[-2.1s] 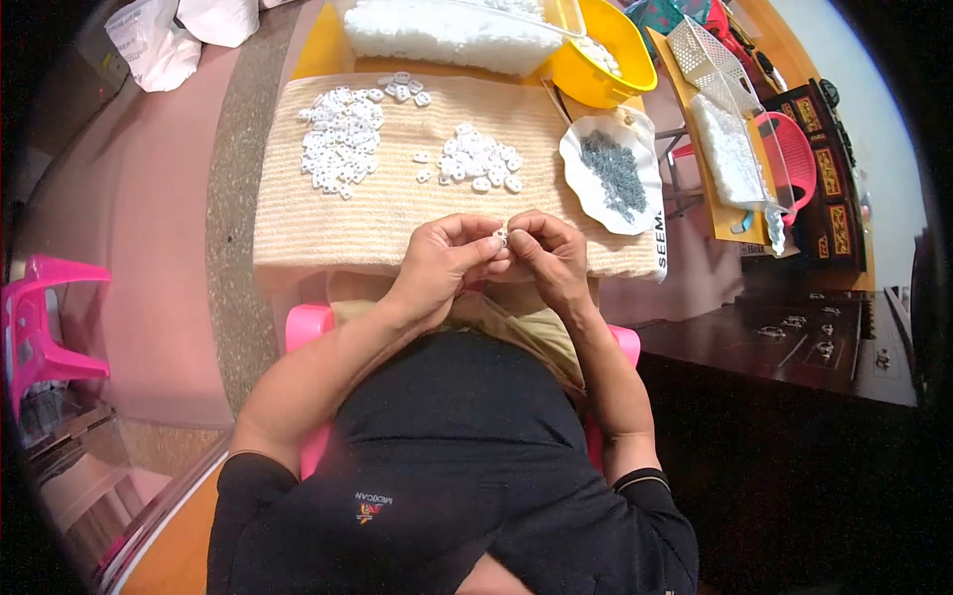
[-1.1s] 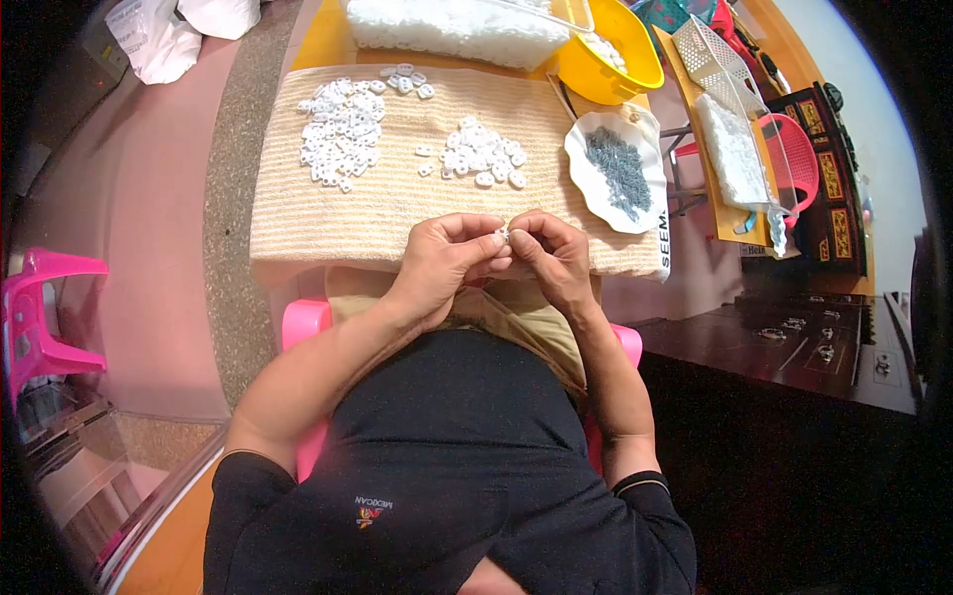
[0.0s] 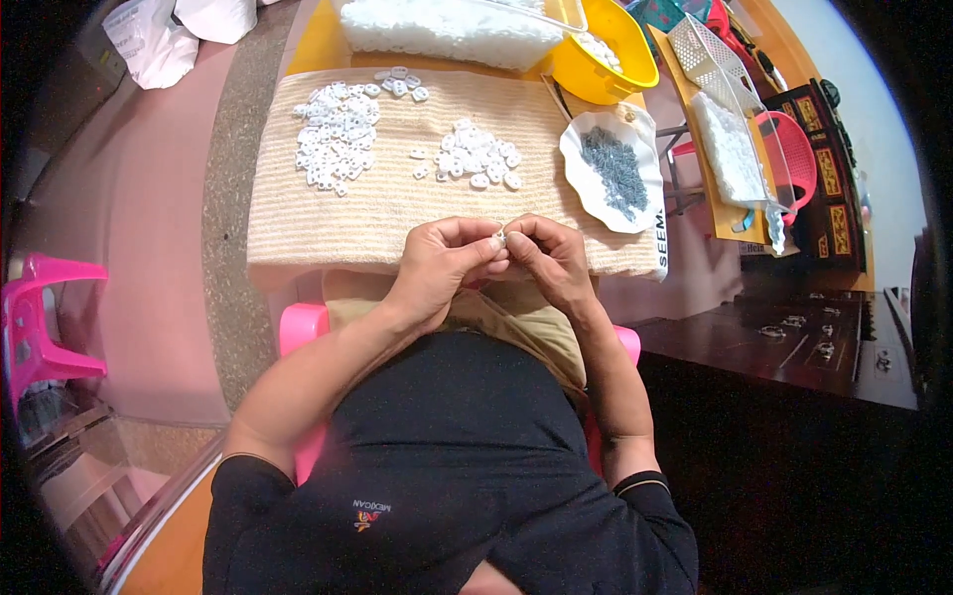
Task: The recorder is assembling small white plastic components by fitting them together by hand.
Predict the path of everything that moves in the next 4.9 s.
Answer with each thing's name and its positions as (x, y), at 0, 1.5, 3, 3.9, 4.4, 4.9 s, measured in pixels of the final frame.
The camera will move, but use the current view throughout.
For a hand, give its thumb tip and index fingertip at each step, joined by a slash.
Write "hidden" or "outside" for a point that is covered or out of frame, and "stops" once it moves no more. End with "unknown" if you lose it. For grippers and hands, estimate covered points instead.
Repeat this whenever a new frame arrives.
white oval plastic shell: (512, 180) (509, 182) (521, 200) (516, 226) stops
right hand: (510, 237)/(503, 242) (518, 190)/(523, 183) (525, 209)/(522, 188) (519, 240)/(511, 215) stops

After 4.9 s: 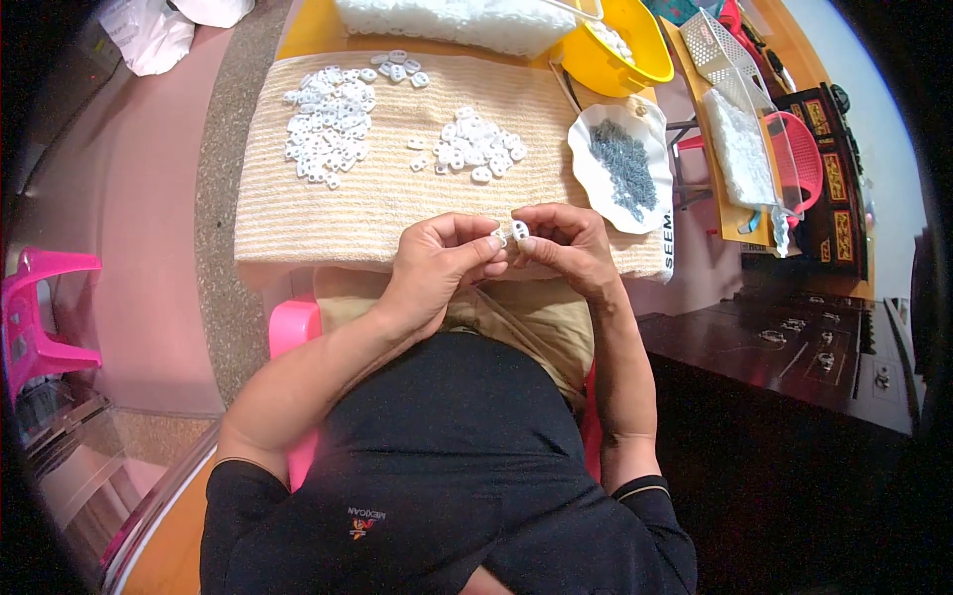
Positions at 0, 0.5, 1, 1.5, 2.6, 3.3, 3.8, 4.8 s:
small white plastic insert: (499, 237) (500, 238) (501, 238) (499, 240) (507, 240) (515, 249) (512, 243) hidden
white oval plastic shell: (520, 229) (520, 229) (516, 230) (510, 236) (513, 235) (518, 248) (513, 242) (668, 93)
left hand: (494, 237)/(496, 231) (494, 240)/(496, 231) (495, 240)/(498, 233) (497, 240)/(500, 233) (502, 240)/(503, 229) (507, 250)/(501, 251) stops
right hand: (523, 244)/(515, 217) (524, 241)/(514, 216) (522, 242)/(512, 220) (516, 247)/(506, 225) (522, 248)/(509, 226) (519, 262)/(510, 239) (513, 261)/(502, 229) (660, 100)/(673, 88)

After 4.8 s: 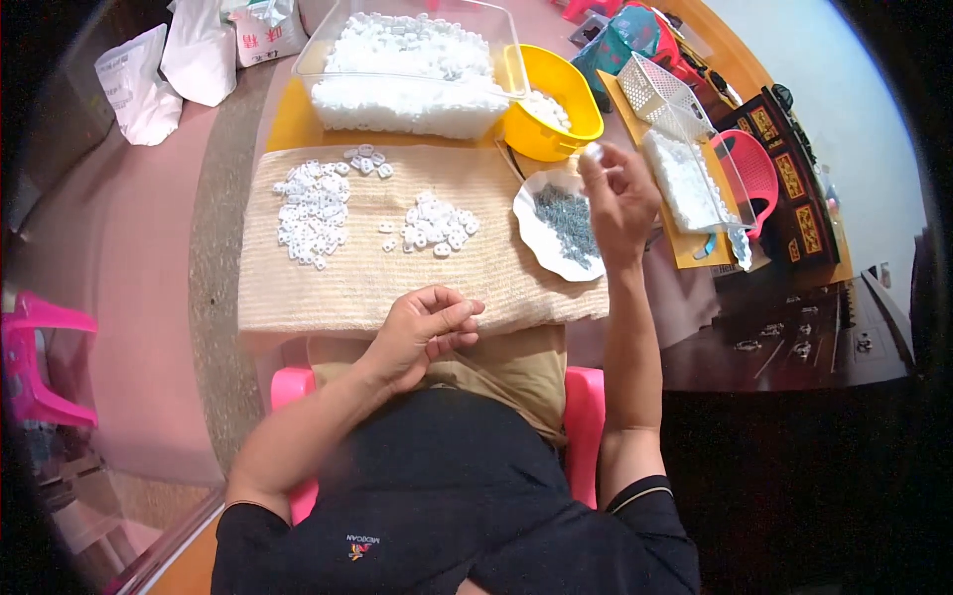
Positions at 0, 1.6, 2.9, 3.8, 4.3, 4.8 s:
small white plastic insert: hidden hidden (475, 259) (464, 303) stops
right hand: (585, 160)/(596, 146) (470, 298)/(468, 279) (477, 262)/(478, 258) (468, 312)/(469, 294) (563, 256)/(560, 242) (570, 246)/(564, 240)

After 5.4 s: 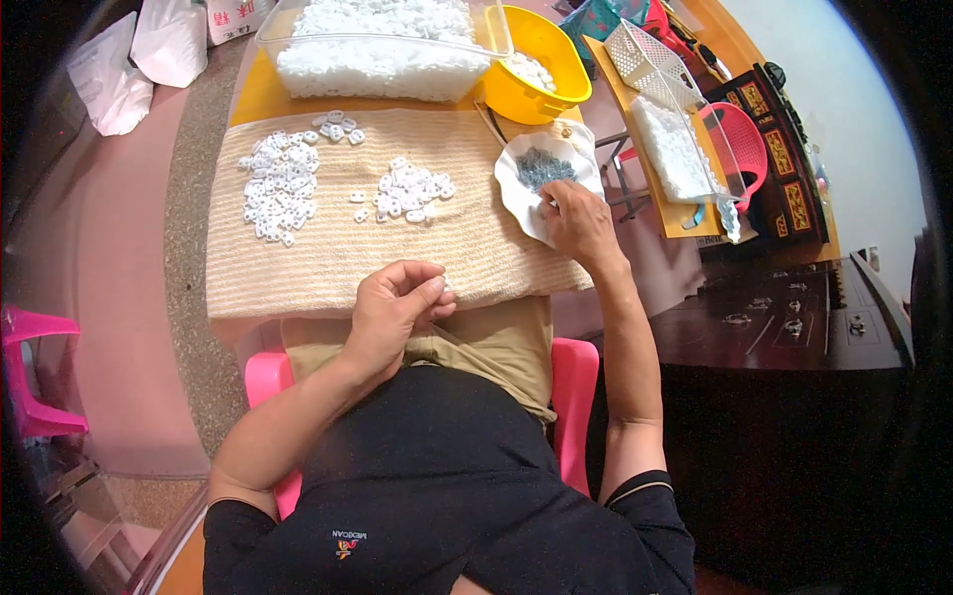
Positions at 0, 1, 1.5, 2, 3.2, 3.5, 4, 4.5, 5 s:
right hand: (549, 205)/(550, 196) (543, 196)/(542, 189) (547, 197)/(544, 186) (532, 213)/(544, 205) (464, 278)/(458, 275) (465, 271)/(459, 268) (460, 271)/(455, 270) stops

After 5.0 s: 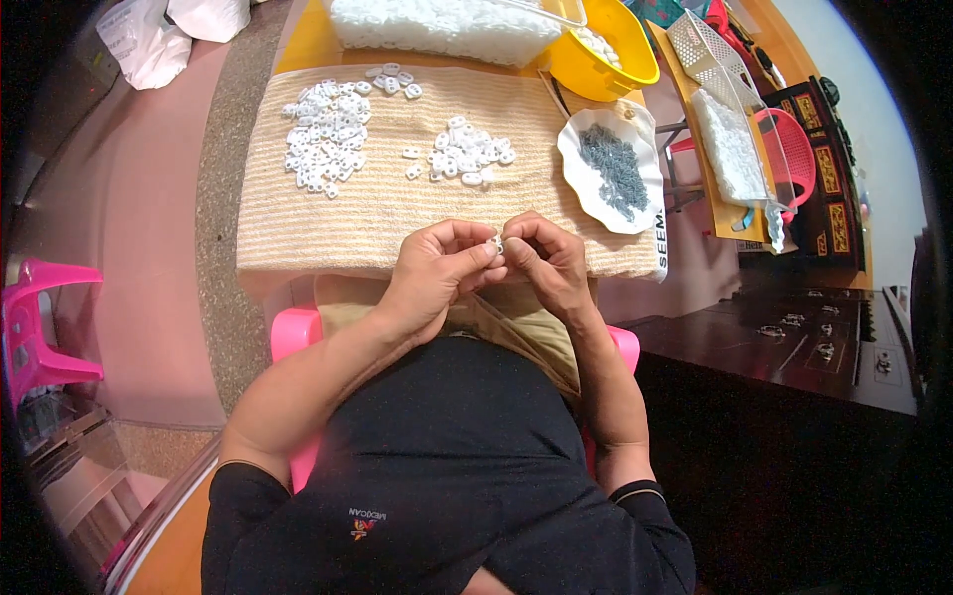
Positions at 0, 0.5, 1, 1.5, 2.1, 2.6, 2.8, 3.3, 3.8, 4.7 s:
small white plastic insert: (499, 245) (496, 247) (497, 247) (497, 242) (498, 240) (497, 245) (497, 243) (498, 239) (470, 218) (452, 199)
left hand: (490, 245)/(492, 238) (490, 247)/(492, 240) (493, 249)/(495, 239) (494, 246)/(497, 236) (490, 243)/(494, 234) (493, 247)/(497, 240) (494, 246)/(498, 239) (490, 241)/(494, 234) (466, 218)/(467, 208) (446, 201)/(446, 188)
right hand: (510, 243)/(507, 244) (506, 246)/(504, 249) (507, 246)/(505, 249) (507, 239)/(501, 248) (511, 242)/(501, 241) (510, 239)/(500, 249) (510, 236)/(499, 248) (525, 233)/(506, 230) (511, 226)/(505, 217) (496, 194)/(503, 178)

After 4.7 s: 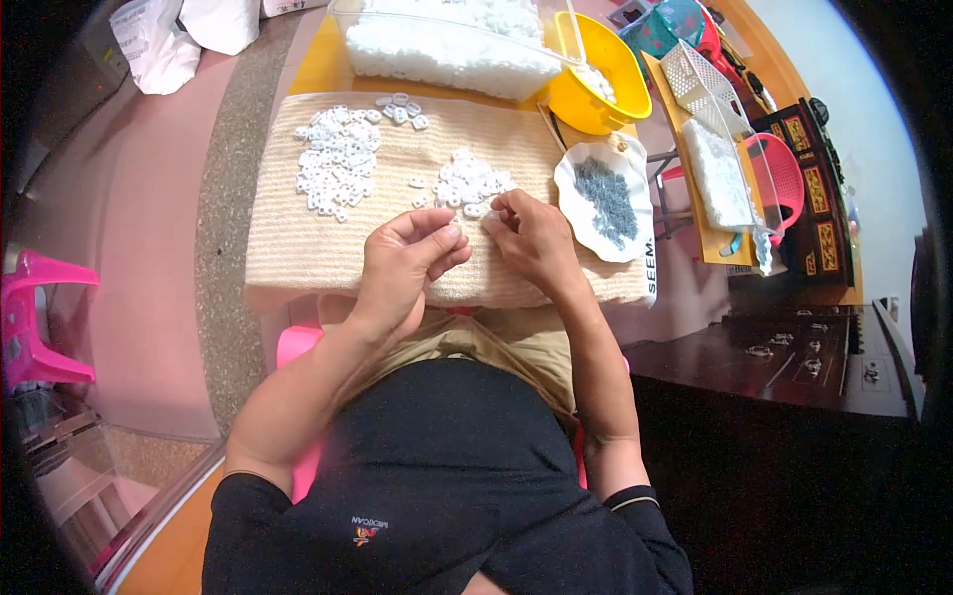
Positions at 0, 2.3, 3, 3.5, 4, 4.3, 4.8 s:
small white plastic insert: (456, 228) hidden (476, 244) (478, 251) (479, 254) (478, 254) (451, 229)
white oval plastic shell: (490, 213) (511, 225) (503, 235) (501, 244) (498, 247) (495, 248) (503, 223)
right hand: (495, 223)/(502, 208) (510, 236)/(506, 213) (504, 246)/(499, 224) (503, 257)/(496, 232) (501, 261)/(493, 236) (499, 261)/(491, 238) (511, 238)/(509, 213)

